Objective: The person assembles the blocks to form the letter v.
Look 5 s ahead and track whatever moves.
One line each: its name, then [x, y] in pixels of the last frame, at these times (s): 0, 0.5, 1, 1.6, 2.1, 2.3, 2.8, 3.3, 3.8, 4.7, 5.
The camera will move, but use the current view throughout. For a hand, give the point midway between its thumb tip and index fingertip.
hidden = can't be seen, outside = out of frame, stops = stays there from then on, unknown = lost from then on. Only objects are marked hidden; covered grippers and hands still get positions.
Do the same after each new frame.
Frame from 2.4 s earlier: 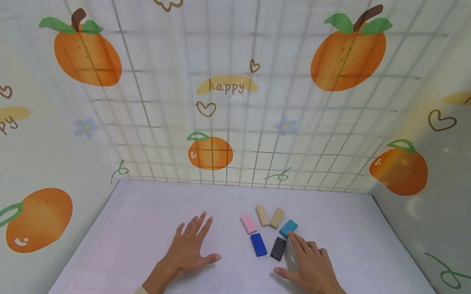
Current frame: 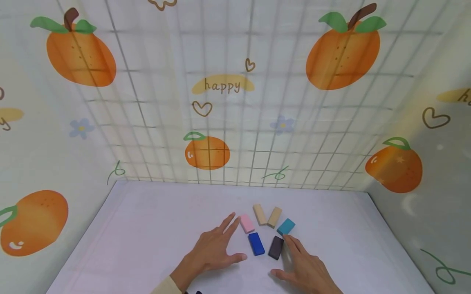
left hand: [258, 231] [264, 233] [269, 237] [274, 239] [277, 238] [278, 238] [281, 240] [282, 240] [283, 240] [284, 243] [280, 241]

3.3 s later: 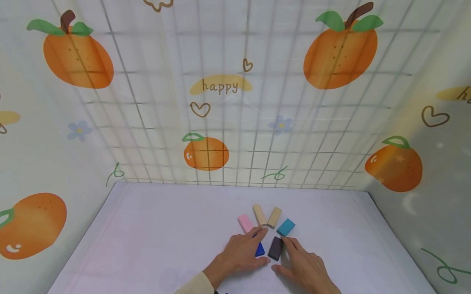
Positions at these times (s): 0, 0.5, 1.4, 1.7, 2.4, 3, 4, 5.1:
left hand: [282, 240] [283, 241] [284, 243] [280, 241] [277, 240] [275, 240] stops

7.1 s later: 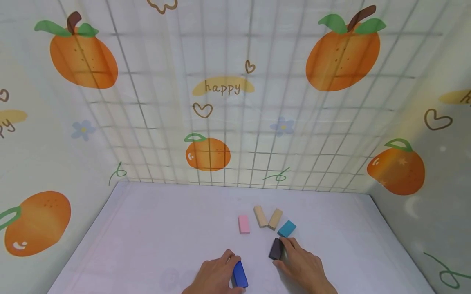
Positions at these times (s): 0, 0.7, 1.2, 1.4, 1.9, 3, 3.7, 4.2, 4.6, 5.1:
black block: [276, 249] [276, 249] [277, 249] [277, 249] [276, 249] [276, 249] [276, 250] [275, 255] [272, 260] [266, 270]
left hand: [257, 271] [258, 278] stops
right hand: [291, 248] [291, 248] [291, 248] [291, 248] [291, 248] [291, 247] [291, 249] [288, 253] [285, 259] [280, 268]

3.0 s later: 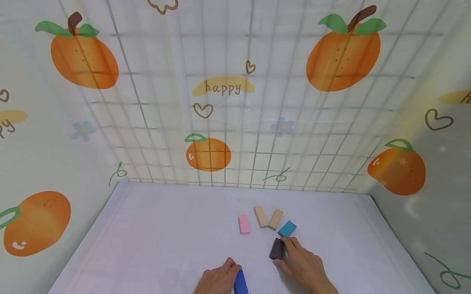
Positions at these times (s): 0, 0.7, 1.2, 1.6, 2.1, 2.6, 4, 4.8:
black block: [277, 249] [276, 250] [275, 255] [272, 261] [267, 270] [262, 278] [257, 283] [258, 283]
right hand: [291, 247] [291, 249] [289, 254] [285, 259] [280, 268] [275, 275] [270, 284] [270, 284]

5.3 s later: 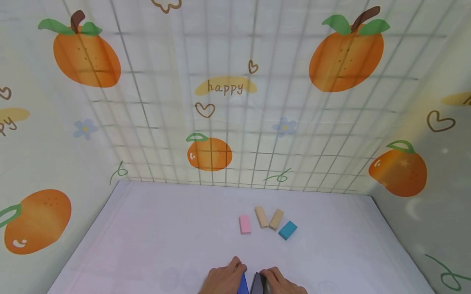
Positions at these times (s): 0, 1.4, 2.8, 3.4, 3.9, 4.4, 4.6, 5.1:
left hand: [263, 279] [266, 277] [278, 284] stops
right hand: [270, 285] [277, 279] [298, 257] [301, 255] [302, 253] [304, 247] [304, 247] [306, 241]

